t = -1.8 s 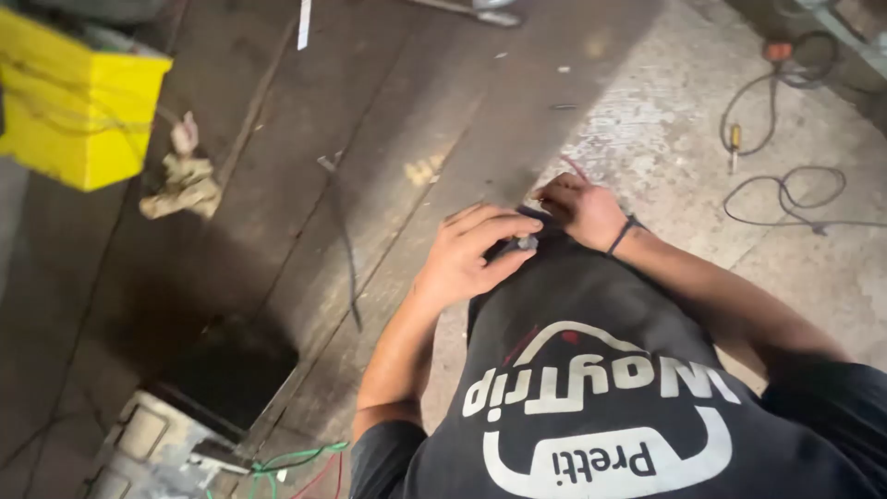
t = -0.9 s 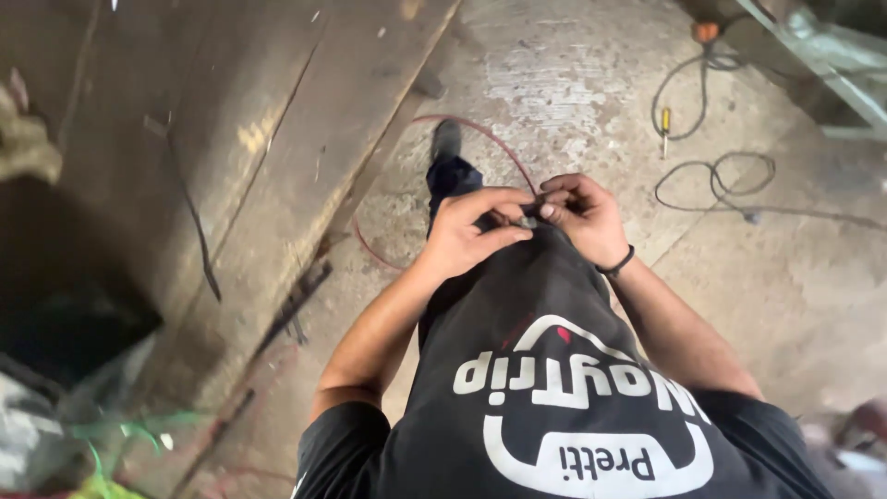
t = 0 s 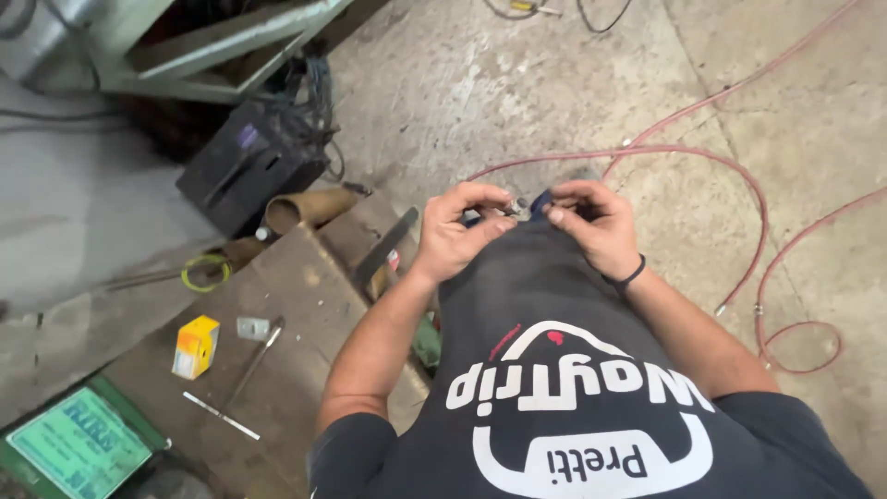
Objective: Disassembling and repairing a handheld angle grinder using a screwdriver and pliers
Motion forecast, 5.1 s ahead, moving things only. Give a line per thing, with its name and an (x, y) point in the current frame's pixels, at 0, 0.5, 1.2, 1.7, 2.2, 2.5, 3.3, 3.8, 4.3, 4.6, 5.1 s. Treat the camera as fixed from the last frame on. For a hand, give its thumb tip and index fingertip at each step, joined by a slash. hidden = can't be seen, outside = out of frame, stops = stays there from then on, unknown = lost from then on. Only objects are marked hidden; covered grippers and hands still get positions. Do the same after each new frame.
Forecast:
small carbon brush holder: (514, 209) (876, 44) outside outside outside outside outside outside outside outside outside
small dark carbon brush: (547, 208) (847, 101) hidden hidden outside outside outside hidden hidden hidden hidden
left hand: (515, 225)/(507, 197) outside outside outside outside outside outside outside outside outside outside
right hand: (549, 214)/(554, 189) (835, 110)/(841, 90) outside outside outside outside outside outside outside outside outside

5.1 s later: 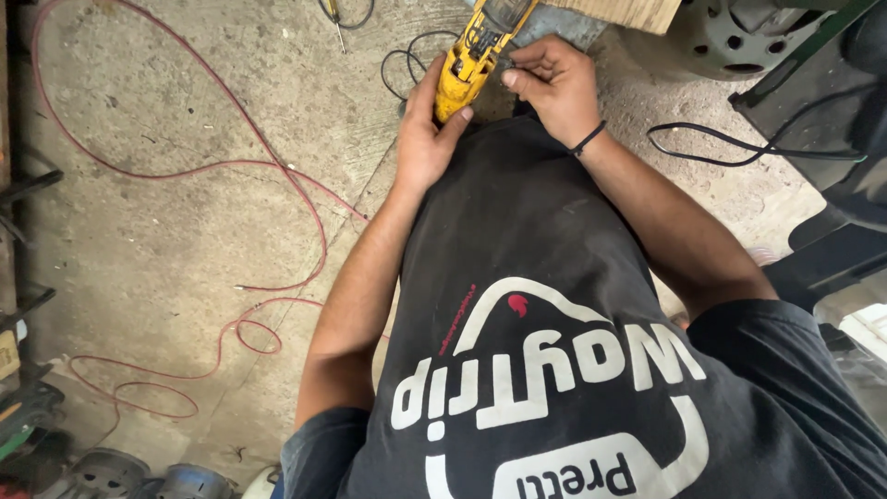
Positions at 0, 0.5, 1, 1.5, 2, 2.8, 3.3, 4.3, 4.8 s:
small carbon brush holder: (506, 62) (504, 63) (503, 56) (507, 61) (516, 121) (516, 169) (512, 160) (502, 163) (517, 114)
left hand: (469, 111)/(439, 58) (468, 114)/(438, 59) (468, 114)/(438, 60) (469, 116)/(441, 59) (476, 125)/(470, 86) (503, 181)/(502, 150) (498, 169)/(499, 144) (495, 159)/(499, 155) (475, 129)/(476, 108)
right hand: (504, 73)/(514, 59) (502, 71)/(512, 63) (512, 65)/(507, 63) (507, 69)/(515, 58) (516, 125)/(509, 116) (529, 175)/(529, 158) (519, 156)/(522, 148) (503, 173)/(501, 147) (513, 124)/(519, 104)

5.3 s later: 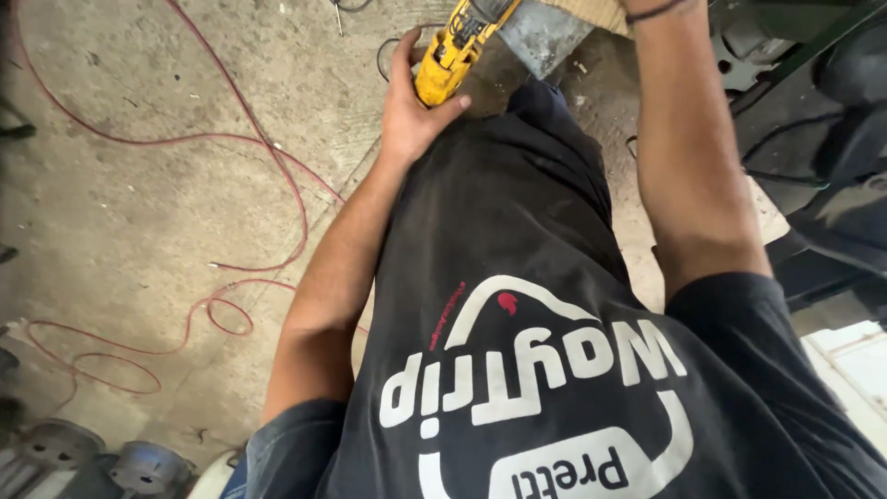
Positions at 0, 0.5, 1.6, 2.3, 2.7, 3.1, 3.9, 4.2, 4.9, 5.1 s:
yellow angle grinder: (463, 39) (456, 23) outside outside outside outside outside outside stops
small carbon brush holder: hidden hidden (445, 11) (444, 29) (429, 31) stops
left hand: (466, 100)/(416, 32) (447, 78)/(435, 57) (412, 80)/(408, 49) stops

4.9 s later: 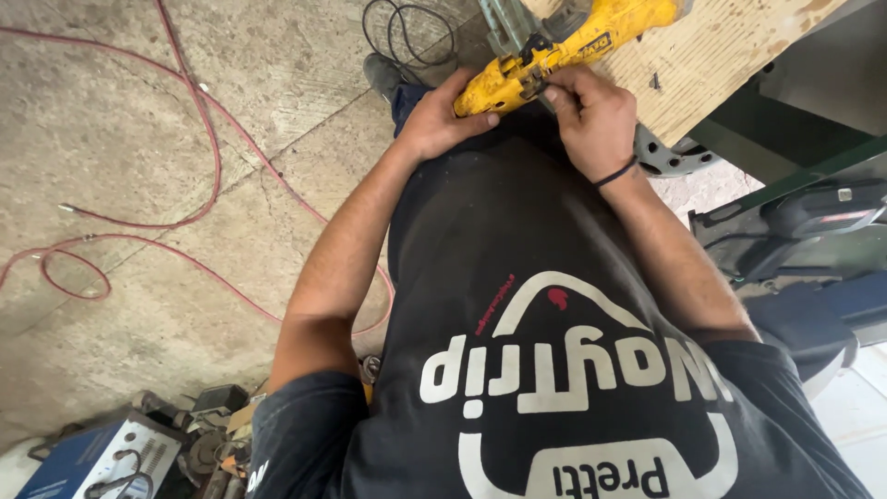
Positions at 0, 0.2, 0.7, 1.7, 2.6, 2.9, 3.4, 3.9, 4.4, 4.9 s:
right hand: (544, 90)/(552, 85) (542, 90)/(547, 86) (543, 90)/(546, 90) (519, 102)/(540, 89) (538, 89)/(547, 87) (541, 81)/(550, 85) (543, 83)/(546, 79) (541, 81)/(547, 79) (544, 76)/(554, 69) (538, 66)/(556, 61)

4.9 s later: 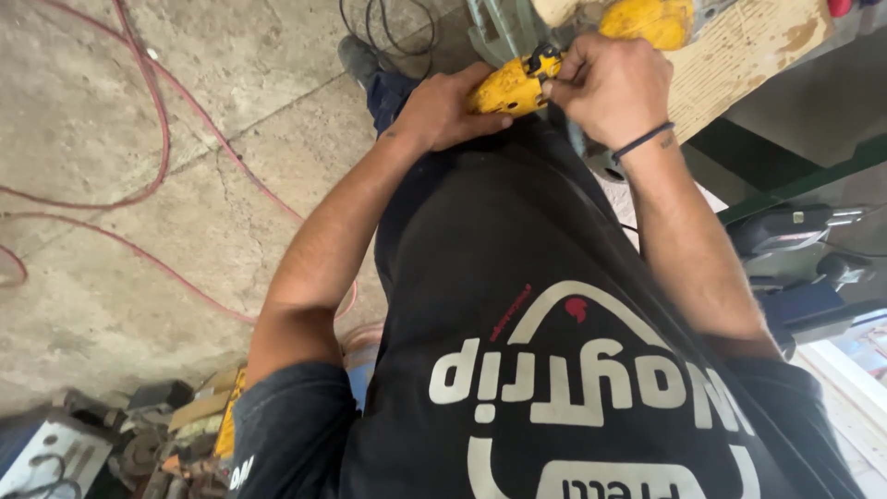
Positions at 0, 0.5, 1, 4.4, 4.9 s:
yellow angle grinder: (585, 55) (585, 52) (587, 54) (622, 58) (621, 57)
left hand: (507, 123)/(494, 78) (510, 116)/(500, 74) (519, 119)/(498, 79) (567, 110)/(534, 69) (565, 111)/(542, 66)
right hand: (550, 81)/(569, 79) (544, 82)/(582, 44) (555, 93)/(558, 22) unknown

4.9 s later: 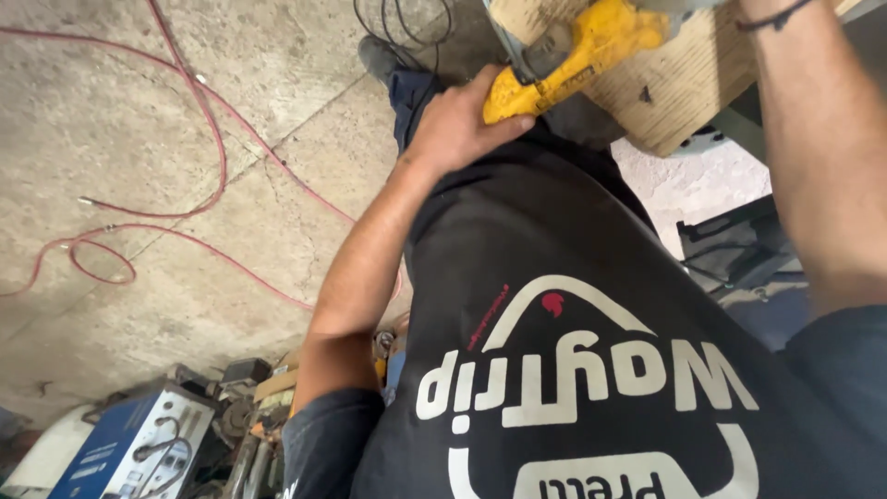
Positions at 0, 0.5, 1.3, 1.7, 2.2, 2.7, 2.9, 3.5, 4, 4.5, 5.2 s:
yellow angle grinder: (589, 55) (599, 63) (625, 52) (615, 48) (634, 47) (749, 55) (870, 138) outside outside outside outside
left hand: (529, 122)/(506, 73) (532, 118)/(514, 54) (460, 141)/(448, 105) (435, 140)/(413, 145) (448, 142)/(425, 142) (503, 213)/(437, 239) (819, 374)/(691, 317) (664, 230)/(683, 271) (605, 147)/outside (639, 61)/outside outside

